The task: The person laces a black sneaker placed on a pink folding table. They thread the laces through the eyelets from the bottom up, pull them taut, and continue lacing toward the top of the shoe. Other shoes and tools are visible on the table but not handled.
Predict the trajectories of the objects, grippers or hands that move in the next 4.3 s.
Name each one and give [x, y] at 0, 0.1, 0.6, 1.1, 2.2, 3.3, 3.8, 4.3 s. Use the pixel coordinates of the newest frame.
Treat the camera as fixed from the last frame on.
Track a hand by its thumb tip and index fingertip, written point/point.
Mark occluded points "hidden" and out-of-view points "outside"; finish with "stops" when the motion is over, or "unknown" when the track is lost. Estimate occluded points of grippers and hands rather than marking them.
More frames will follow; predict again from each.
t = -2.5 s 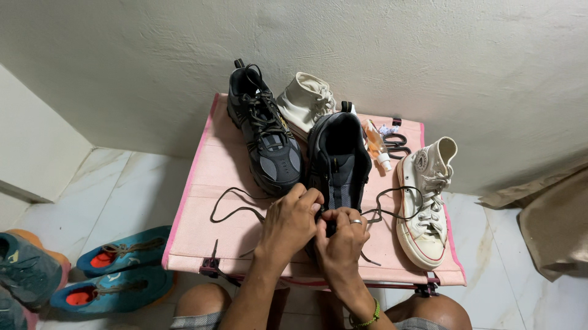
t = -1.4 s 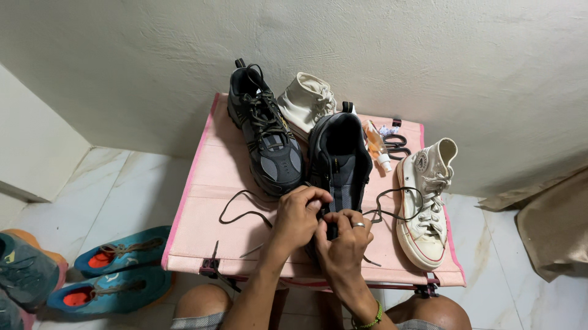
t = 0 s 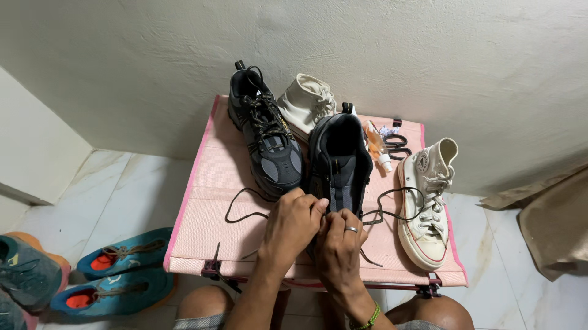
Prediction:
dark shoelace: [325, 215] [325, 214] [322, 213] [323, 214] [333, 221] [341, 220] [363, 214] [363, 214]
left hand: [325, 200]/[314, 211] [323, 201]/[310, 215] [311, 203]/[315, 208] [313, 201]/[322, 200] [317, 189]/[306, 179] [322, 190]/[311, 203] [350, 226]/[355, 190] [357, 230]/[362, 215]
right hand: [328, 217]/[328, 219] [329, 218]/[329, 220] [324, 220]/[325, 219] [321, 221]/[325, 218] [360, 211]/[359, 214] [371, 214]/[369, 210] [368, 211]/[376, 204] [380, 210]/[393, 205]

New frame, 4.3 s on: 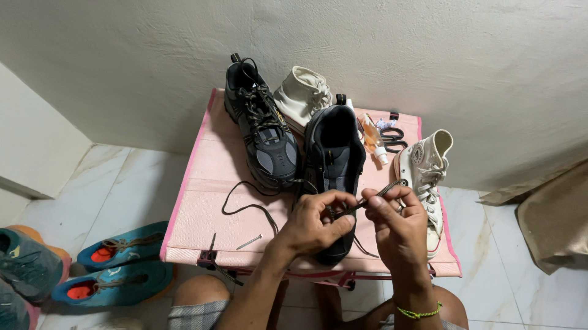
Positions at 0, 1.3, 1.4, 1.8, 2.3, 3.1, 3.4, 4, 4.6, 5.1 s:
dark shoelace: [356, 205] [329, 195] [330, 197] [338, 197] [344, 205] [349, 210] [347, 215] [352, 212] [350, 210] [351, 205]
left hand: [351, 221]/[356, 206] [316, 202]/[312, 162] [342, 210]/[334, 176] [333, 198]/[320, 198] [349, 218]/[344, 188] [341, 210]/[339, 210] [336, 205]/[350, 199] [349, 207]/[354, 200] stops
right hand: [374, 201]/[387, 196] [348, 200]/[354, 197] [347, 201]/[353, 197] [364, 193]/[370, 190] [359, 195]/[364, 193] [386, 192]/[401, 193] [366, 208]/[365, 203] [359, 218]/[358, 214] [358, 214]/[356, 210] [351, 206]/[355, 200]

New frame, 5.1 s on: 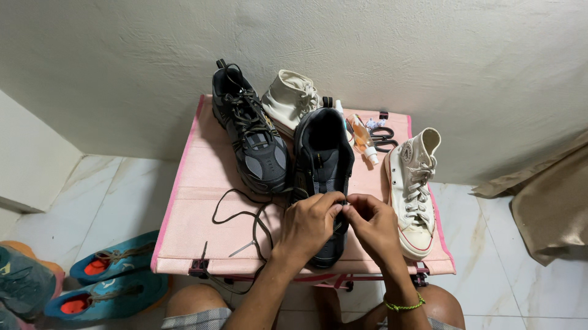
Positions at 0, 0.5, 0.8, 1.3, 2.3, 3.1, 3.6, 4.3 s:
left hand: [339, 206]/[343, 198] [340, 219]/[338, 201] [339, 215]/[336, 204] [339, 216]/[339, 203] [338, 216]/[331, 209] [330, 210]/[328, 203] stops
right hand: [342, 206]/[347, 199] [363, 188]/[360, 190] [352, 195]/[351, 199] [355, 189]/[358, 191] [349, 199]/[350, 205] [361, 189]/[354, 200] stops

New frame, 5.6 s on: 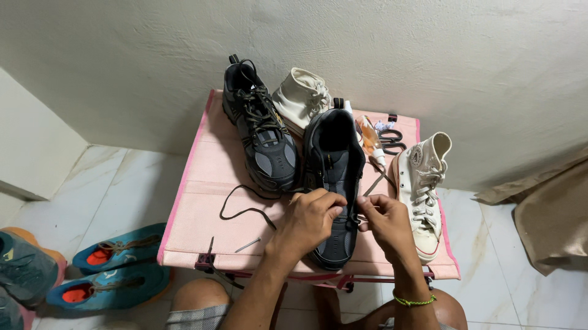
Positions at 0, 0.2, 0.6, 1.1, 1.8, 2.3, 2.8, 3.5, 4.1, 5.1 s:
dark shoelace: [347, 217] [346, 216] [343, 215] [333, 216] [345, 186] [345, 191] [330, 193] [332, 195] [330, 200] [345, 197]
left hand: [343, 208]/[345, 205] [343, 212]/[344, 205] [343, 212]/[344, 204] [316, 189]/[313, 181] [330, 210]/[362, 193] [335, 203]/[349, 203] [301, 184]/[315, 179] [321, 193]/[304, 188] [309, 190]/[295, 179] [351, 217]/[350, 202]
right hand: [360, 198]/[360, 205] [367, 192]/[365, 199] [364, 191]/[363, 197] [360, 197]/[363, 187] [333, 210]/[342, 210] [352, 202]/[343, 199] [352, 200]/[344, 196] [354, 198]/[355, 194] [360, 200]/[367, 196] [359, 202]/[365, 197]

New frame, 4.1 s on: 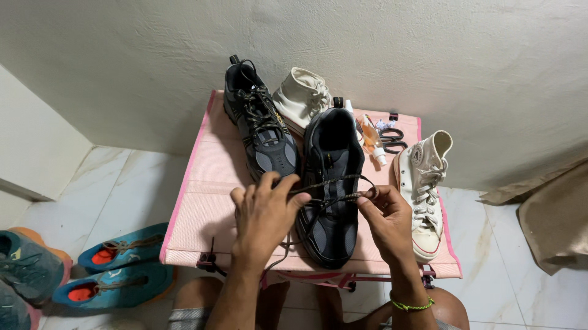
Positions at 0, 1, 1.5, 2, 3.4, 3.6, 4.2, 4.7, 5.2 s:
dark shoelace: [331, 199] [346, 196] [346, 197] [337, 192] [329, 191] [322, 186] [341, 198] stops
left hand: [309, 189]/[296, 178] [351, 215]/[351, 201] [347, 209]/[344, 194] [317, 178]/[315, 191] [276, 175]/[290, 183] [242, 180]/[256, 188] [339, 197]/[340, 195] [317, 182]/[316, 185] [345, 196]/[341, 179]
right hand: [361, 198]/[368, 195] [360, 200]/[366, 196] [362, 197]/[374, 178] [372, 194]/[369, 189] [384, 185]/[385, 181] [389, 183]/[392, 183] [351, 198]/[352, 194] [376, 189]/[372, 187] [350, 200]/[350, 198]

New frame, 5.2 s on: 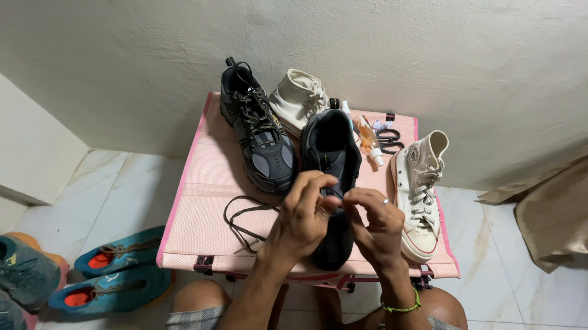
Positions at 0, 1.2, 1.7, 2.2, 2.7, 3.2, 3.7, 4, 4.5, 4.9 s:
dark shoelace: [336, 195] [254, 220] [339, 199] [341, 202] [347, 204] [346, 206] [343, 205] [342, 204] [337, 199] [335, 197]
left hand: [339, 198]/[335, 181] [360, 233]/[356, 197] [326, 196]/[334, 191] [339, 199]/[340, 194] [332, 199]/[338, 198] [339, 198]/[342, 200] [340, 195]/[339, 196] [337, 195]/[337, 193] [324, 185]/[328, 180] [318, 181]/[322, 173]
right hand: [345, 201]/[345, 200] [331, 220]/[345, 221] [363, 207]/[361, 186] [356, 196]/[355, 195] [356, 195]/[353, 192] [351, 202]/[350, 192] [354, 201]/[355, 200] [356, 194]/[359, 195] [364, 197]/[377, 191] [352, 196]/[350, 195]

